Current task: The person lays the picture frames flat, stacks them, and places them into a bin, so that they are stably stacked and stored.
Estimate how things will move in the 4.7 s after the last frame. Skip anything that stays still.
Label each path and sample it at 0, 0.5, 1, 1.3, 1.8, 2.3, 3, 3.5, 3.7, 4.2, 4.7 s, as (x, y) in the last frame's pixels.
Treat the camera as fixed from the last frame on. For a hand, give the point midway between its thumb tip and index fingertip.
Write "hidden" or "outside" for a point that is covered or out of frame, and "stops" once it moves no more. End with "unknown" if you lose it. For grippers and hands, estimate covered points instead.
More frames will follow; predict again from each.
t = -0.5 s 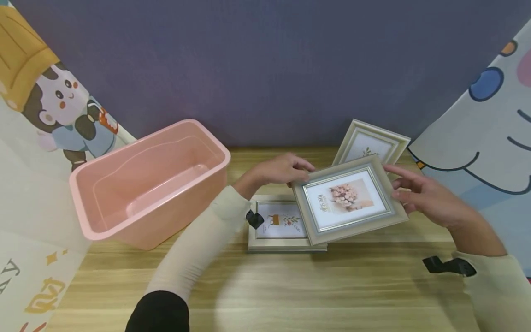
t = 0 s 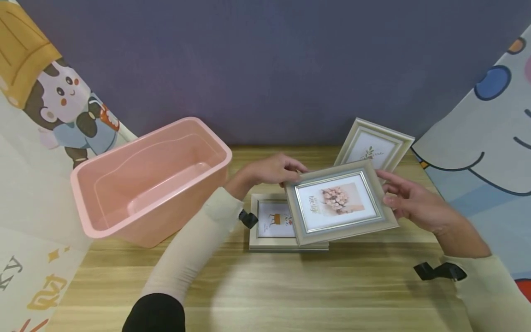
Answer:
silver picture frame with pink bouquet print: (341, 202) (335, 200) (335, 199) (333, 200) (332, 199) (333, 199) (328, 196) (314, 202) (309, 205) (299, 210) (291, 213)
left hand: (308, 176) (305, 171) (298, 166) (294, 168) (287, 173) (290, 166) (286, 171) (275, 179) (270, 181) (263, 187) (257, 190)
right hand: (384, 183) (379, 186) (381, 186) (380, 186) (379, 186) (380, 185) (371, 186) (356, 192) (349, 194) (339, 200) (329, 206)

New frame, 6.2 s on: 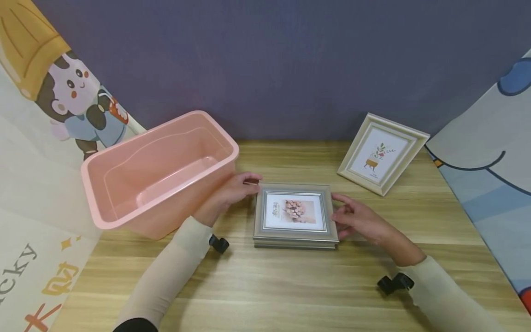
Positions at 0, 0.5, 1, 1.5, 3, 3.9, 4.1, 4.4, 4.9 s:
cream picture frame with deer print: (382, 154) (382, 154) (382, 154) (382, 154) (381, 155) (382, 148) (381, 147) (379, 148) (374, 145)
left hand: (264, 184) (283, 167) (314, 156) (337, 152) (354, 148) (354, 143) (353, 141) (351, 140) (347, 131)
right hand: (336, 207) (353, 191) (388, 160) (435, 136) (429, 138) (433, 129) (434, 127) (433, 129) (431, 134)

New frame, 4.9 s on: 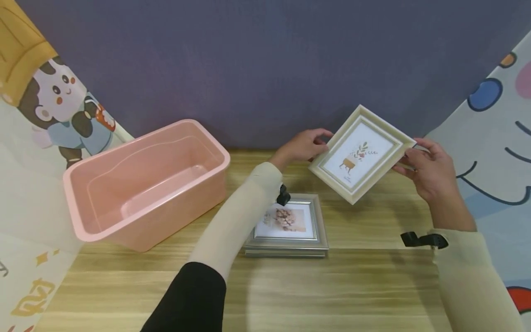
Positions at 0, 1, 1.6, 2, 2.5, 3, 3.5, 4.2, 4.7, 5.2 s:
cream picture frame with deer print: (361, 154) (338, 173) (331, 184) (329, 187) (325, 183) (322, 180) stops
left hand: (335, 140) (318, 150) (314, 157) (316, 158) (313, 152) (297, 148) (284, 155) (276, 164) (278, 164) (277, 159)
right hand: (411, 144) (390, 161) (373, 165) (368, 169) stops

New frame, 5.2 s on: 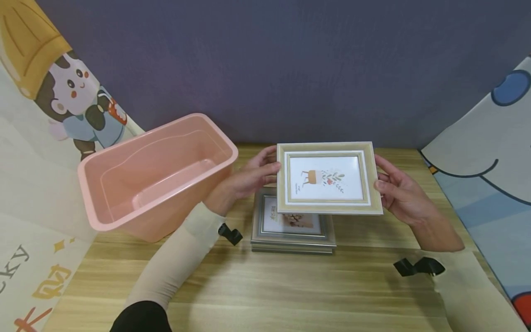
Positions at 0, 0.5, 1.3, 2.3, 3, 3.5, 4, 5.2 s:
cream picture frame with deer print: (329, 178) (324, 180) (309, 191) (294, 209) stops
left hand: (285, 155) (280, 156) (270, 167) (258, 188) (259, 188) (261, 188) (261, 189) (238, 181)
right hand: (376, 167) (369, 171) (350, 181) (334, 200) (333, 202) stops

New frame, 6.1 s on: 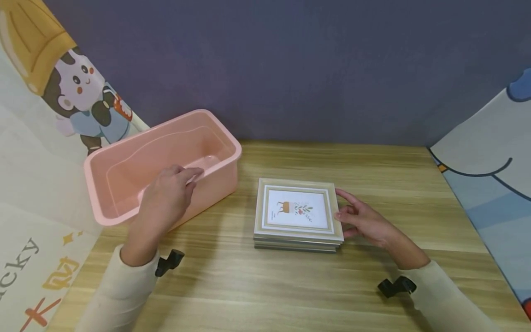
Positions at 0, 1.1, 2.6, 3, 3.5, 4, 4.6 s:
pink plastic bin: (164, 172) (165, 172) (195, 162) (204, 158) (215, 154) (227, 152) (232, 152)
left hand: (199, 178) (199, 180) (219, 174) (226, 171) (235, 167) (249, 164) (255, 162)

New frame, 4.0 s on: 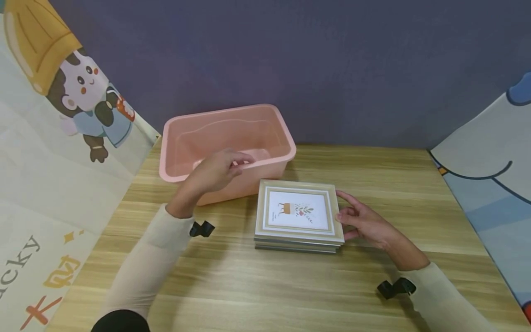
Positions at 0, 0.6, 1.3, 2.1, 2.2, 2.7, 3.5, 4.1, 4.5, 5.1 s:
silver picture frame with pink bouquet print: (298, 243) (298, 243) (298, 243) (298, 243) (298, 243) (298, 243) (298, 245) (300, 247) (303, 246) (308, 247)
cream picture frame with deer print: (299, 210) (299, 210) (299, 210) (299, 210) (299, 210) (298, 210) (301, 212) (303, 213) (305, 212) (311, 211)
left hand: (251, 165) (256, 163) (257, 199) (262, 203) (263, 204) (261, 205) (263, 204) (265, 205) (266, 205) (270, 204)
right hand: (340, 204) (340, 204) (341, 202) (341, 202) (341, 202) (342, 204) (344, 205) (346, 207) (349, 205) (358, 202)

